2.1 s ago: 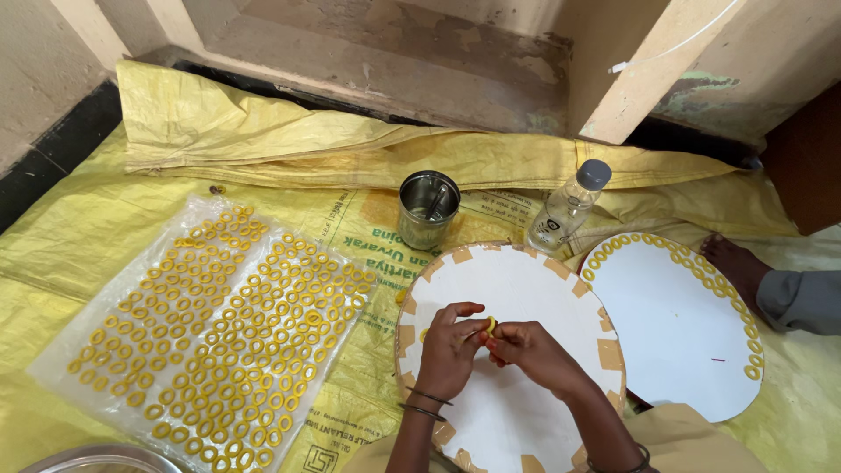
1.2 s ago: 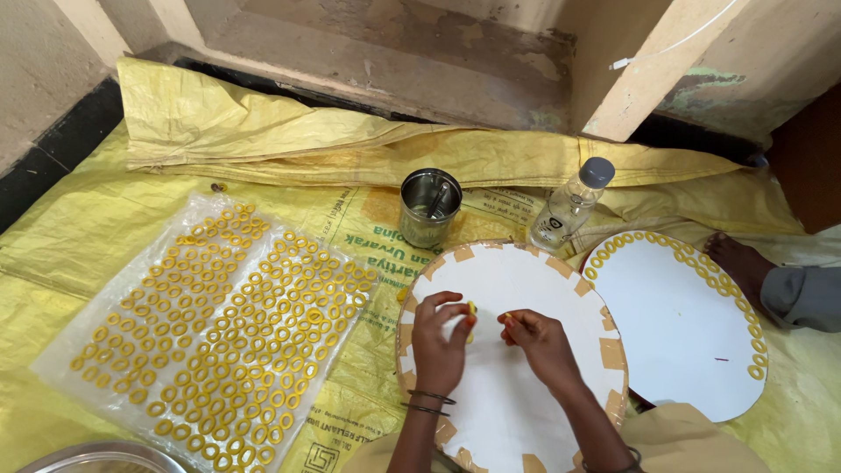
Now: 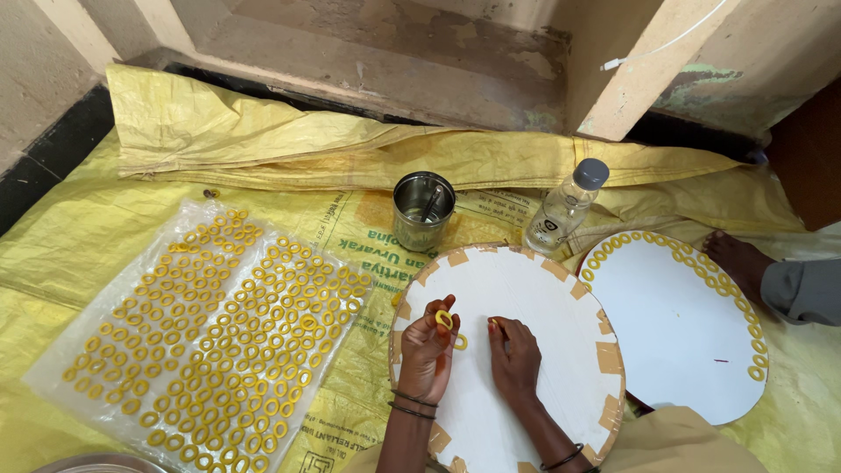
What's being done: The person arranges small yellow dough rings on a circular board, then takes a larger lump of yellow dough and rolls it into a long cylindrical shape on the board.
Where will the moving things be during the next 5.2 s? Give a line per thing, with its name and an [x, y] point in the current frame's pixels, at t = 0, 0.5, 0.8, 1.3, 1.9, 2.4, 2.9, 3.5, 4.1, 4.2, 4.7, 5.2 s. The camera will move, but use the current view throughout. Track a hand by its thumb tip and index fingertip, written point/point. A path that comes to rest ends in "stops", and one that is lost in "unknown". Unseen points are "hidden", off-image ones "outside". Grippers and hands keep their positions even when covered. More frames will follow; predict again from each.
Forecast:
small yellow dough ring: [443, 319] [432, 321] [428, 314] [427, 306] [426, 308] [429, 315] [430, 314] [532, 311] [608, 309] [619, 311] [597, 294] [593, 294]
thin yellow dough strip: [491, 321] [487, 320] [485, 321] [486, 318] [483, 317] [479, 329] [473, 331] [474, 339] [475, 347] stops
left hand: [445, 328]/[447, 320] [419, 324]/[432, 319] [423, 322]/[432, 311] [434, 324]/[433, 304] [433, 321]/[433, 303] [438, 327]/[435, 309] [441, 329]/[436, 307] [466, 352]/[463, 353] [456, 335]/[454, 330] [455, 330]/[454, 326] [451, 323]/[450, 319] [435, 317]/[437, 311]
right hand: [489, 321]/[489, 319] [485, 320]/[486, 318] [484, 319]/[485, 317] [485, 319]/[484, 314] [482, 319]/[480, 309] [478, 332]/[476, 316] [479, 332]/[476, 315] [466, 356]/[453, 347] [607, 308]/[602, 300] [613, 306]/[613, 300] [589, 290]/[596, 278] [577, 287]/[577, 274]

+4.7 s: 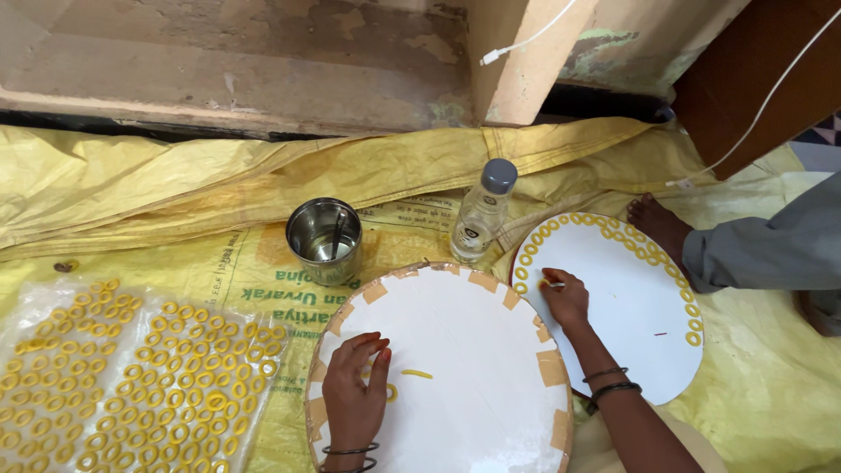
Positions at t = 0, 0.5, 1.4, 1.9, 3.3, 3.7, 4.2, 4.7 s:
small yellow dough ring: [543, 280] [537, 284] [524, 294] [524, 294] [524, 294] [524, 294] [524, 294] hidden
small yellow dough ring: hidden hidden [387, 348] [390, 344] [390, 345] [390, 347] [390, 346] [507, 293]
left hand: [386, 351]/[386, 345] [367, 349]/[369, 340] [380, 351]/[380, 343] [382, 346]/[386, 338] [388, 351]/[394, 347] [388, 354]/[392, 347] [388, 348]/[391, 344] [390, 352]/[385, 335]
right hand: [535, 275]/[541, 260] [521, 275]/[519, 262] [399, 351]/[397, 345] [400, 349]/[399, 340] [402, 351]/[398, 340] [404, 353]/[396, 341] [402, 351]/[397, 338] [510, 288]/[510, 275]

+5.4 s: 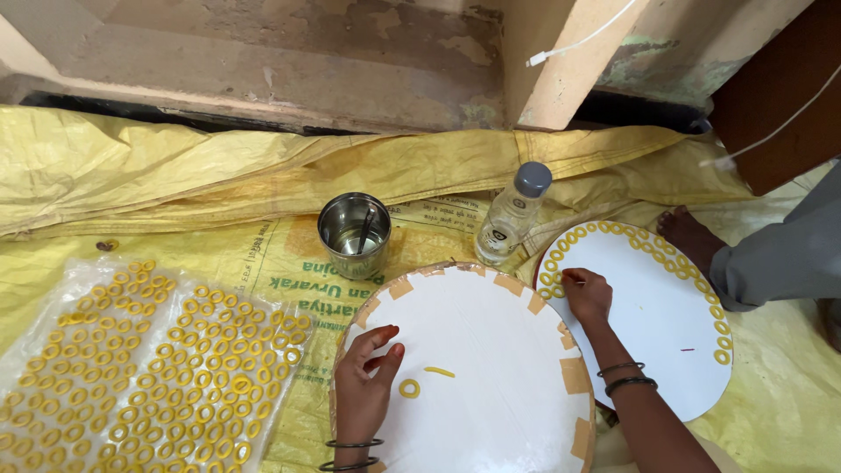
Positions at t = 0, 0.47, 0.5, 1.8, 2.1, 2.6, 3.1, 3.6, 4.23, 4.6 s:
small yellow dough ring: hidden [372, 393] [372, 393] [564, 271] [564, 271] [564, 271] hidden hidden hidden hidden
small yellow dough ring: [409, 388] [409, 388] [409, 388] [409, 388] [409, 388] [409, 388] [486, 319] [577, 260] hidden hidden
left hand: [399, 345]/[396, 330] [356, 333]/[359, 320] [352, 333]/[356, 320] [370, 344]/[373, 333] [372, 343]/[375, 332] [375, 336]/[379, 325] [372, 340]/[375, 329] [369, 346]/[371, 336] [384, 343]/[385, 331] [399, 371]/[390, 352]
right hand: [555, 265]/[558, 260] [476, 296]/[473, 288] [457, 308]/[453, 302] [565, 260]/[568, 259] [572, 261]/[574, 255] [433, 369]/[427, 360] [492, 318]/[490, 307] [572, 248]/[577, 247] [508, 341]/[511, 321] [431, 386]/[438, 355]

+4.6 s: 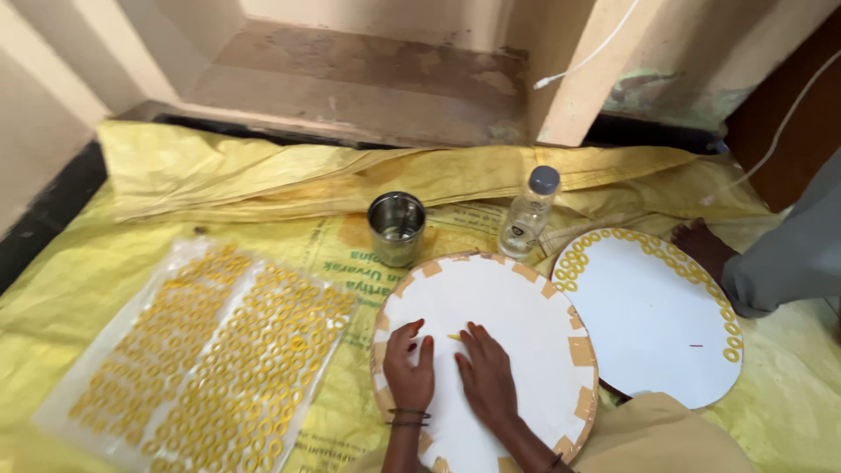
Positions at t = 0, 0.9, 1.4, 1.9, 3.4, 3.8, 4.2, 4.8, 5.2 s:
round white board with brown tape on its edge: [485, 364] [485, 364] [485, 364] [485, 364] [387, 461] outside outside outside outside
large lump of yellow dough: hidden hidden hidden hidden hidden [475, 363] [471, 358] [479, 386] [482, 400]
small steel bowl: hidden hidden hidden hidden outside outside outside [509, 430] [507, 423]
thin yellow dough strip: [456, 338] [504, 383] [674, 382] [661, 378] hidden hidden hidden hidden hidden
left hand: [429, 337]/[422, 322] [473, 454]/[458, 424] outside/[531, 463] [546, 428]/[516, 392] outside outside [206, 463]/[206, 470] [215, 429]/[209, 440] outside
right hand: [455, 351]/[462, 327] [496, 369]/[488, 356] [668, 372]/[661, 343] [654, 356]/[655, 330] [523, 399]/[510, 394] [464, 467]/outside [455, 355]/[470, 315] [460, 399]/[466, 341] [479, 422]/[463, 373]

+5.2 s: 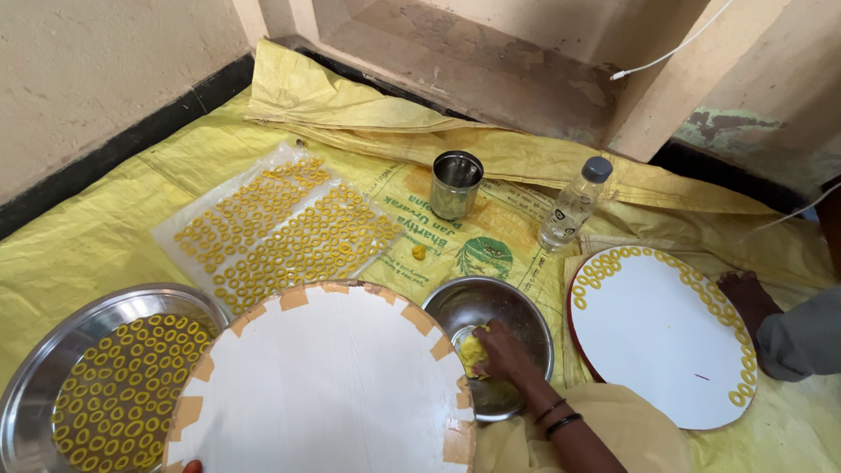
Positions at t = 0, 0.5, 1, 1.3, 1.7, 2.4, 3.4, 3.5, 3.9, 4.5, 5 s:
round white board with brown tape on its edge: [322, 414] [322, 414] [329, 408] [330, 408] [328, 407] [344, 403] [410, 352] [445, 331] [492, 331] [478, 333] [479, 342]
large lump of yellow dough: [474, 353] [501, 317] [359, 397] [361, 392] [361, 392] [361, 392] [361, 392] [361, 392] [361, 392] [361, 392] [499, 314]
left hand: [255, 321]/[246, 328] [234, 386]/[226, 383] [208, 416]/[199, 409] [217, 416]/[206, 408] [224, 412]/[211, 403] [215, 427]/[206, 422] [289, 351]/[286, 351] [337, 308]/[323, 320] [405, 284]/[391, 304] [392, 291]/[375, 311] [407, 297]/[380, 312]
right hand: [466, 372]/[466, 327] [489, 309]/[511, 302] [369, 427]/[354, 362] [460, 291]/[458, 287] [481, 325]/[474, 312] [463, 280]/[462, 269] [532, 324]/[514, 323] [560, 312]/[544, 308] [585, 320]/[579, 318] [567, 312]/[565, 318] [481, 276]/[488, 253]

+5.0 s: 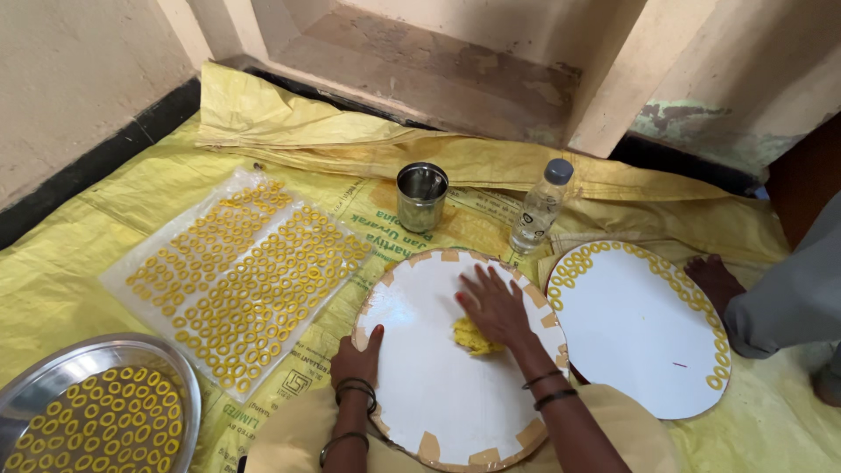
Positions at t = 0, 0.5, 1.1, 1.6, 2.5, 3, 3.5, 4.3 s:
round white board with brown tape on its edge: [463, 357] [461, 359] [465, 363] [465, 362] [466, 369] [463, 337] stops
large lump of yellow dough: [477, 334] [469, 354] [469, 337] [486, 286] [456, 354] [450, 316] [472, 351] [446, 316]
right hand: [457, 292]/[463, 266] [462, 365]/[468, 328] [454, 350]/[467, 331] [473, 279]/[489, 275] [440, 365]/[452, 333] [439, 289]/[450, 265] [458, 392]/[459, 354] [449, 312]/[455, 287]

